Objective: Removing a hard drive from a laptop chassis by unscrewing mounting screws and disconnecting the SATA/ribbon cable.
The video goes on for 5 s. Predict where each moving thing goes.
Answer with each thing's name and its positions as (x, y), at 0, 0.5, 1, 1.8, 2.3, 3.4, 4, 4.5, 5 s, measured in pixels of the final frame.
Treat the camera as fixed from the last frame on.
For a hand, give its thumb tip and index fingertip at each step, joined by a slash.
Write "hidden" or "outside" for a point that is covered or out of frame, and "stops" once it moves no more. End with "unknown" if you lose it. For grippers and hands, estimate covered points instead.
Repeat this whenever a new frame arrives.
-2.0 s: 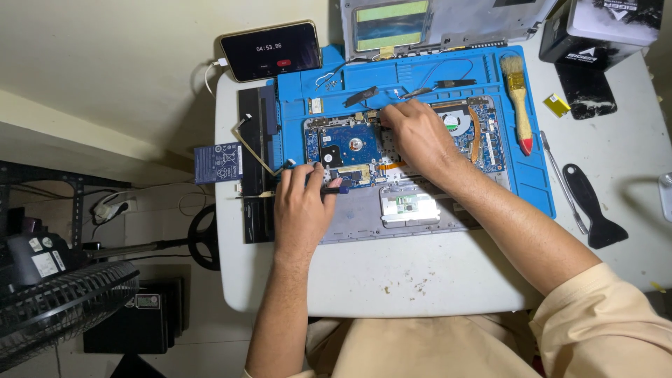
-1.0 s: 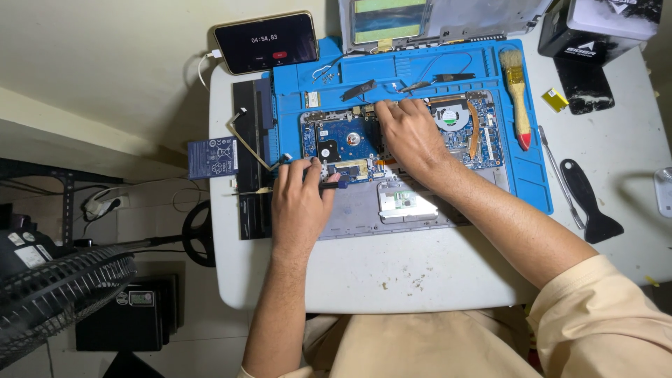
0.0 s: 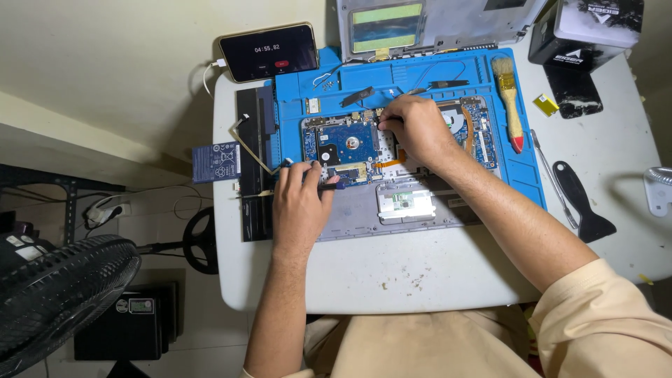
black SATA ribbon cable connector: (383, 122) hidden hidden (383, 118) (397, 118) stops
right hand: (383, 121)/(384, 119) (384, 121)/(373, 119) (386, 120)/(376, 119) (386, 116)/(382, 116) (393, 125)/(390, 117) (366, 179)/(383, 142) (376, 171)/(382, 144) stops

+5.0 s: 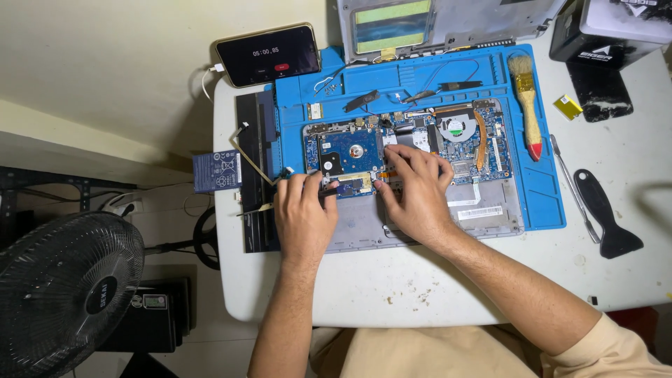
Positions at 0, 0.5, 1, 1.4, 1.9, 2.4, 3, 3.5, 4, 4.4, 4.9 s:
blue-handled precision screwdriver: (287, 202) (290, 202) (304, 195) (319, 86) (335, 83) (335, 83) (343, 85) (353, 77) (364, 81) (346, 79) (351, 105)
left hand: (334, 182)/(320, 176) (334, 181)/(320, 173) (333, 201)/(334, 171) (274, 50)/(309, 92) (301, 45)/(326, 84) (307, 44)/(326, 87) (343, 66)/(354, 95) (356, 72)/(367, 71) (374, 74)/(372, 76) (357, 74)/(343, 50) (350, 78)/(339, 86)

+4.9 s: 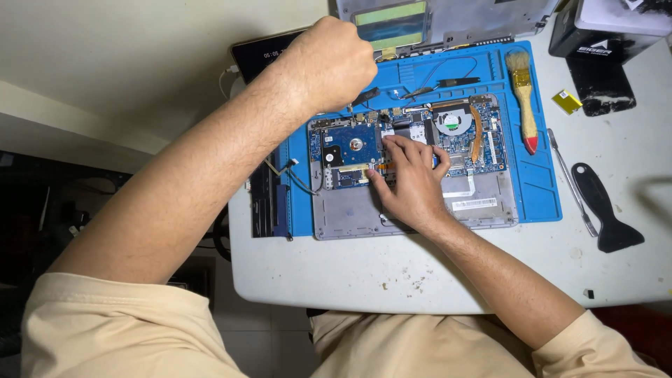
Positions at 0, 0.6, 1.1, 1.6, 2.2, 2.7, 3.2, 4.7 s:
left hand: (345, 71)/(335, 79) (336, 66)/(337, 74) (331, 63)/(331, 68) (334, 58)/(333, 66) (347, 59)/(335, 66) (350, 57)/(336, 65) (358, 67)/(343, 64) (345, 71)/(340, 65)

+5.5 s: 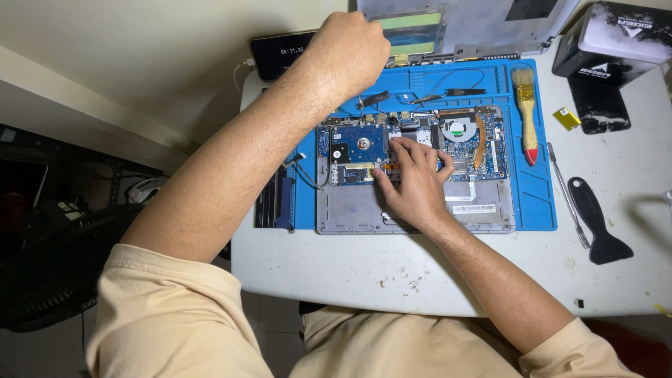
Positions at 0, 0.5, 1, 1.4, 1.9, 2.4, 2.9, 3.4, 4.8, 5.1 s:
blue-handled precision screwdriver: (359, 97) (354, 77) (380, 128) (392, 133) (392, 143) (386, 145) (383, 147) (330, 101) (301, 91) (308, 87)
blue 2.5-inch hard drive: (357, 144) (357, 144) (357, 144) (357, 144) (357, 144) (357, 144) (357, 144) (357, 144) (364, 132) (386, 130)
left hand: (363, 59)/(355, 65) (356, 75)/(325, 91) (358, 125)/(357, 140) (369, 129)/(368, 145) (377, 136)/(372, 150) (383, 140)/(375, 147) (383, 142)/(375, 148) (325, 118)/(324, 136) (336, 133)/(314, 133) (355, 139)/(328, 124)
right hand: (376, 171)/(391, 142) (382, 162)/(395, 137) (458, 124)/(451, 109) (462, 122)/(456, 115) (440, 130)/(440, 128) (420, 143)/(421, 141) (418, 146)/(419, 143) (434, 133)/(439, 118) (383, 166)/(400, 145) (410, 150)/(433, 137)

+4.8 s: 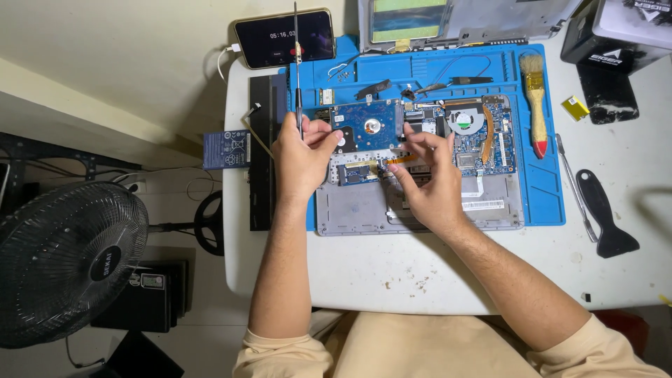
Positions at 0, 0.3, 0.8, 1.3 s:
blue-handled precision screwdriver: (298, 84) (308, 81) (330, 76) (321, 71)
blue 2.5-inch hard drive: (365, 127) (388, 125) (408, 127) (407, 128)
left hand: (338, 131)/(314, 131) (360, 138)/(330, 122) (377, 142)/(347, 134) (369, 135)/(342, 136)
right hand: (391, 167)/(410, 144) (419, 148)/(445, 134) (452, 132)/(465, 122) (431, 142)/(426, 126)

